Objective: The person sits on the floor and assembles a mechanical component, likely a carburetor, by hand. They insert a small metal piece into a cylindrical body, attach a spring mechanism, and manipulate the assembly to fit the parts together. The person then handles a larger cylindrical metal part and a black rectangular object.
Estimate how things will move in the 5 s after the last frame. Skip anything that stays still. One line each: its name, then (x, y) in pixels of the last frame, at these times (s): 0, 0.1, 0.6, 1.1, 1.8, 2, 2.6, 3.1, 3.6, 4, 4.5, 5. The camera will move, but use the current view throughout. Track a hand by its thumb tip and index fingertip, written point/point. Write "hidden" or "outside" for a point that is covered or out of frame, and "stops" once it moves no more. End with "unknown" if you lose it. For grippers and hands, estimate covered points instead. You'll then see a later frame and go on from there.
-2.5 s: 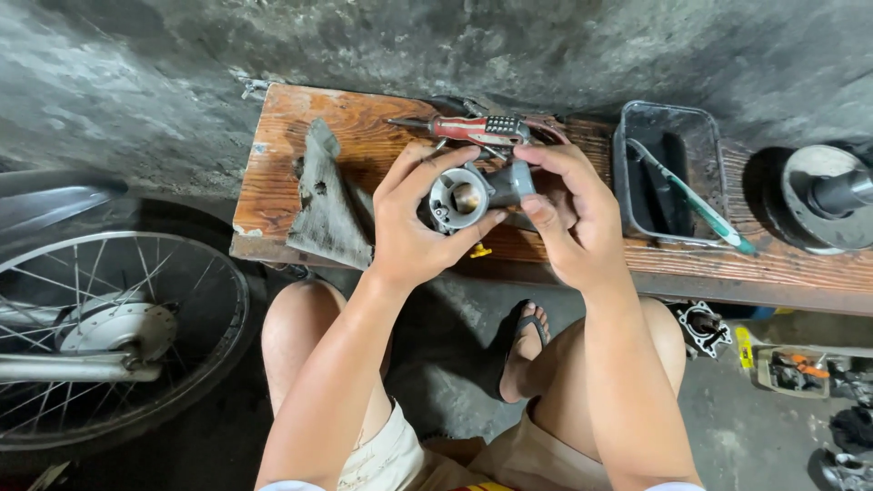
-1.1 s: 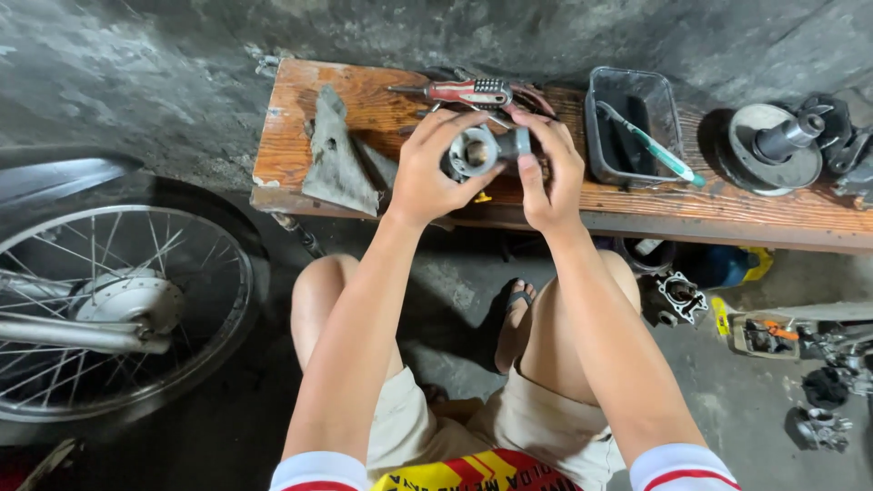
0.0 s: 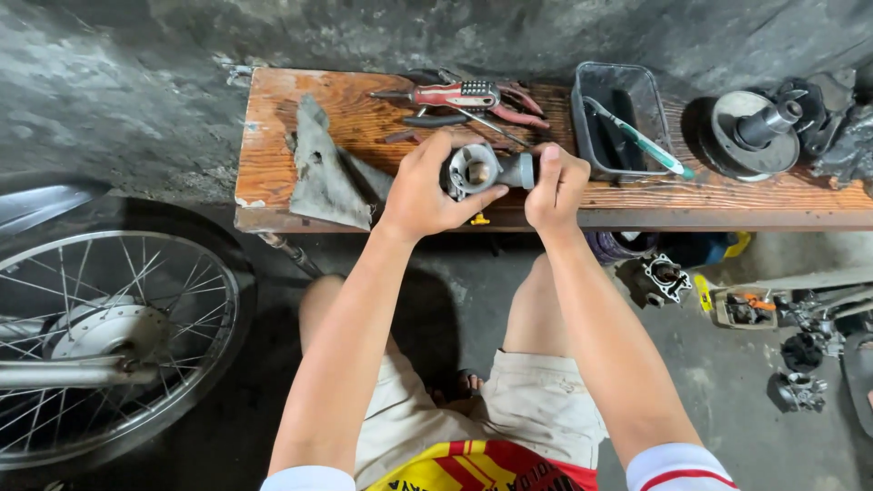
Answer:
silver carburetor body: (482, 172) (480, 172) (482, 175) (485, 176) (507, 177) (502, 183) (474, 164) (470, 162) stops
gray carburetor cap with spring: (527, 170) (526, 170) (526, 174) (539, 174) (558, 173) (549, 179) (537, 158) (515, 150) (520, 156) (518, 154) (517, 155) (515, 164)
left hand: (499, 186)/(479, 141) (498, 187)/(478, 142) (500, 190)/(482, 145) (506, 181)/(507, 159) (526, 208)/(512, 153) (528, 213)/(512, 160) (471, 147)/(464, 136) (474, 150)/(461, 137) (477, 155)/(463, 139) (471, 151)/(461, 141) (477, 155)/(462, 141) (479, 157)/(465, 143)
right hand: (562, 148)/(524, 174) (560, 146)/(525, 179) (545, 155)/(527, 189) (546, 145)/(518, 176) (585, 155)/(534, 153) (578, 162)/(531, 167) (530, 168)/(535, 110) (518, 161)/(521, 135) (521, 167)/(520, 141) (508, 171)/(521, 129) (519, 161)/(511, 136) (508, 182)/(510, 146)

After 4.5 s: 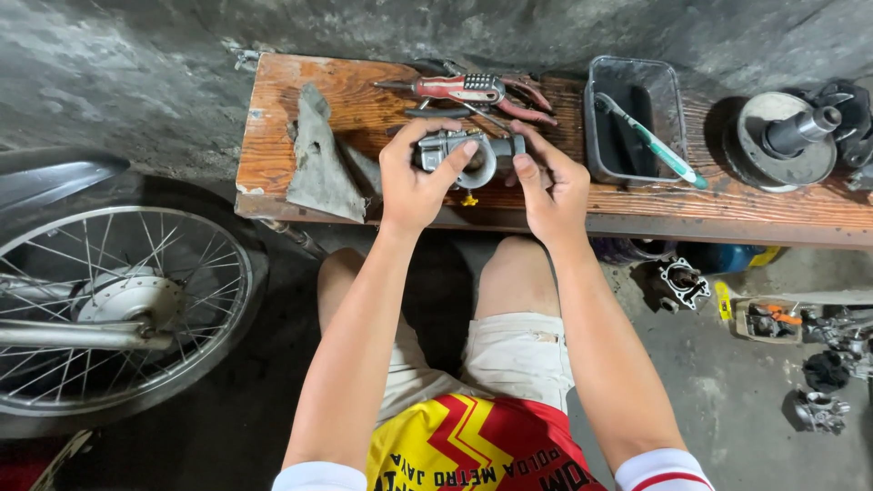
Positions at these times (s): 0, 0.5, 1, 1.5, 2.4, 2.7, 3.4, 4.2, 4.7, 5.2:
gray carburetor cap with spring: (518, 149) (516, 157) (516, 150) (515, 156) (506, 157) (529, 148) (552, 142) (519, 159) stops
right hand: (519, 154)/(513, 129) (506, 175)/(511, 139) (520, 155)/(510, 130) (507, 175)/(510, 137) (526, 149)/(498, 150) (526, 156)/(510, 99) (540, 160)/(552, 122) (511, 180)/(525, 137) (504, 183)/(516, 140) (505, 185)/(517, 147)

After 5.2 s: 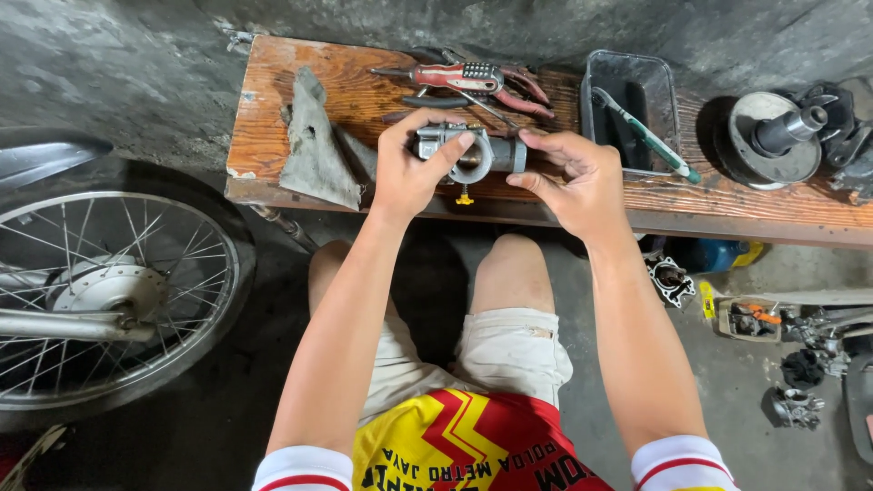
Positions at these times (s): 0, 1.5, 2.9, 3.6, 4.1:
silver carburetor body: (467, 151) (479, 175) (484, 163) (469, 146) (456, 150)
gray carburetor cap with spring: (520, 155) (531, 169) (538, 159) (525, 140) (511, 144)
left hand: (472, 141)/(465, 130) (503, 195)/(484, 149) (495, 162)/(476, 130) (466, 131)/(463, 121) (459, 138)/(453, 126)
right hand: (508, 176)/(522, 138) (539, 123)/(529, 154) (556, 139)/(545, 66) (531, 148)/(502, 115) (516, 154)/(513, 138)

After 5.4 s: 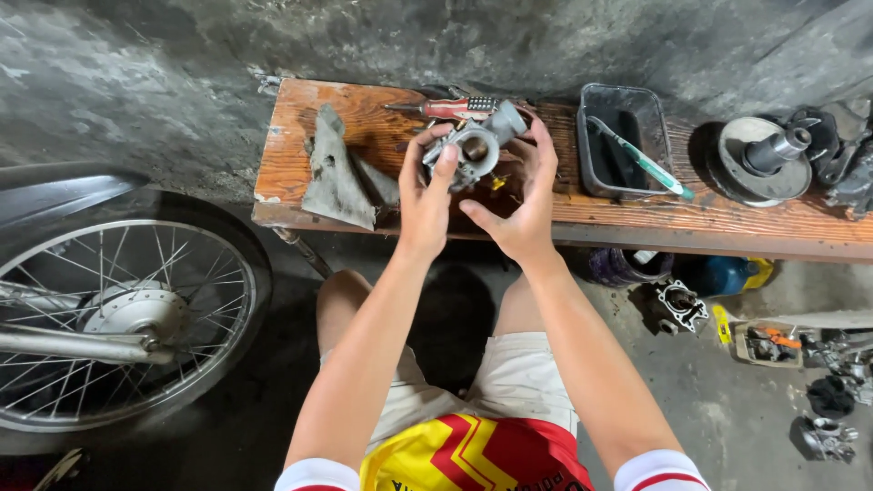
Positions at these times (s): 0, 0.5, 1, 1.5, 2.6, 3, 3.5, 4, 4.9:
silver carburetor body: (473, 150) (502, 159) (503, 164) (462, 159) (476, 169) stops
gray carburetor cap with spring: (510, 117) (529, 113) (515, 114) (443, 114) (442, 128) stops
left hand: (454, 148)/(453, 128) (480, 179)/(475, 149) (483, 179)/(476, 154) (462, 177)/(425, 109) (468, 180)/(441, 109) (464, 175)/(436, 113) (467, 179)/(446, 109) (460, 179)/(441, 115) (460, 174)/(439, 113)
right hand: (459, 200)/(543, 117) (461, 202)/(549, 127) (461, 203)/(533, 131) (467, 210)/(512, 144) (472, 207)/(510, 137) (468, 208)/(509, 136) (469, 206)/(509, 136) (473, 207)/(503, 136) (477, 202)/(508, 135)

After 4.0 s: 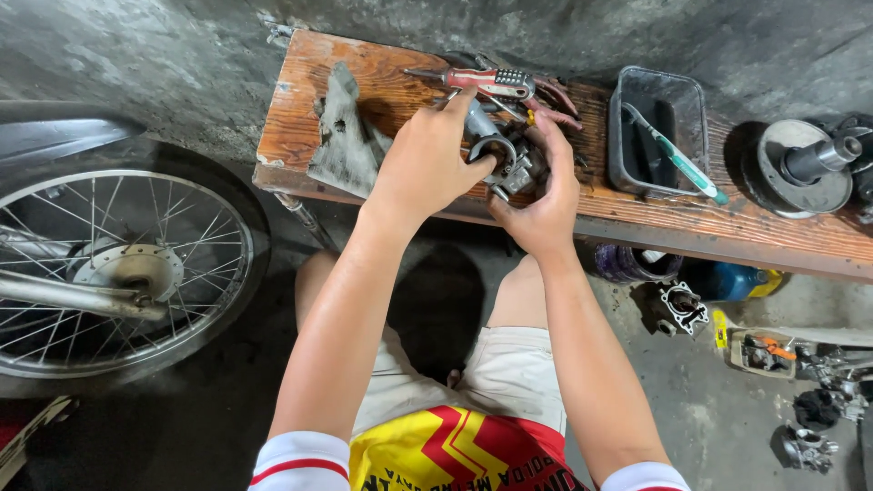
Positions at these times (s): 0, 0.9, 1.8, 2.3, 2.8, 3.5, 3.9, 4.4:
gray carburetor cap with spring: (464, 102) (467, 107) hidden hidden hidden (458, 119) hidden hidden
left hand: (482, 161)/(469, 88) (482, 155)/(468, 86) (492, 158)/(458, 96) (499, 159)/(462, 94) (491, 154)/(459, 97) (491, 159)/(462, 98) (498, 151)/(461, 92) (497, 149)/(462, 90)
right hand: (492, 192)/(535, 119) (496, 187)/(542, 118) (509, 186)/(538, 123) (507, 182)/(539, 122) (511, 187)/(538, 121) (497, 169)/(537, 122) (508, 182)/(536, 124) (504, 180)/(537, 125)

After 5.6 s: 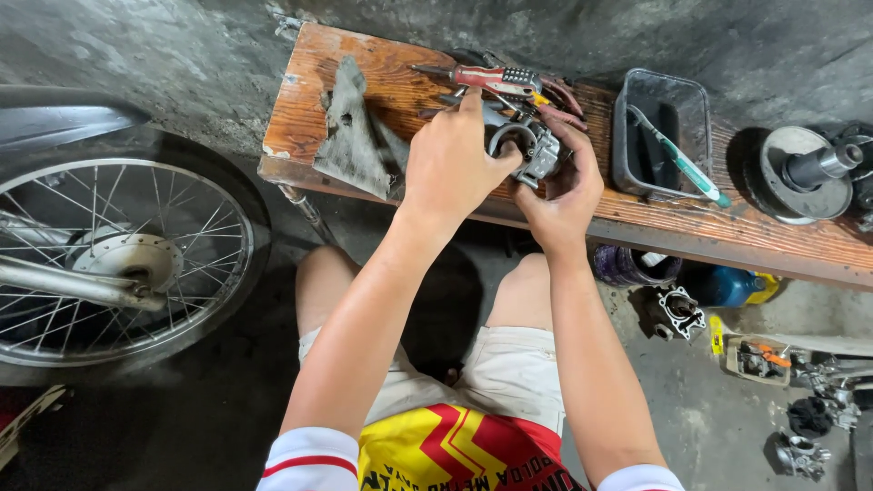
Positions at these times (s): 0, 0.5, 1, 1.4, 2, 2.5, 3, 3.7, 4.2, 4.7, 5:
silver carburetor body: (520, 142) (520, 142) (524, 141) (528, 127) (510, 134) (520, 133) (488, 153) (478, 155) (474, 156) stops
gray carburetor cap with spring: hidden hidden hidden (487, 94) (487, 88) (500, 82) (490, 106) (483, 104) (480, 106) (470, 101) (477, 105)
left hand: (507, 149)/(470, 100) (509, 149)/(470, 101) (504, 140)/(472, 85) (534, 169)/(471, 66) (511, 158)/(497, 72) (535, 192)/(498, 64) (499, 196)/(484, 87) (502, 197)/(471, 76) (499, 194)/(470, 80) (489, 189)/(459, 73) (490, 191)/(470, 82)
right hand: (516, 182)/(546, 124) (515, 180)/(547, 123) (520, 183)/(550, 122) (520, 176)/(561, 125) (492, 186)/(553, 147) (502, 179)/(560, 145) (537, 165)/(532, 145) (521, 164)/(521, 152) (523, 155)/(514, 157) (511, 168)/(508, 153) (513, 172)/(515, 154)

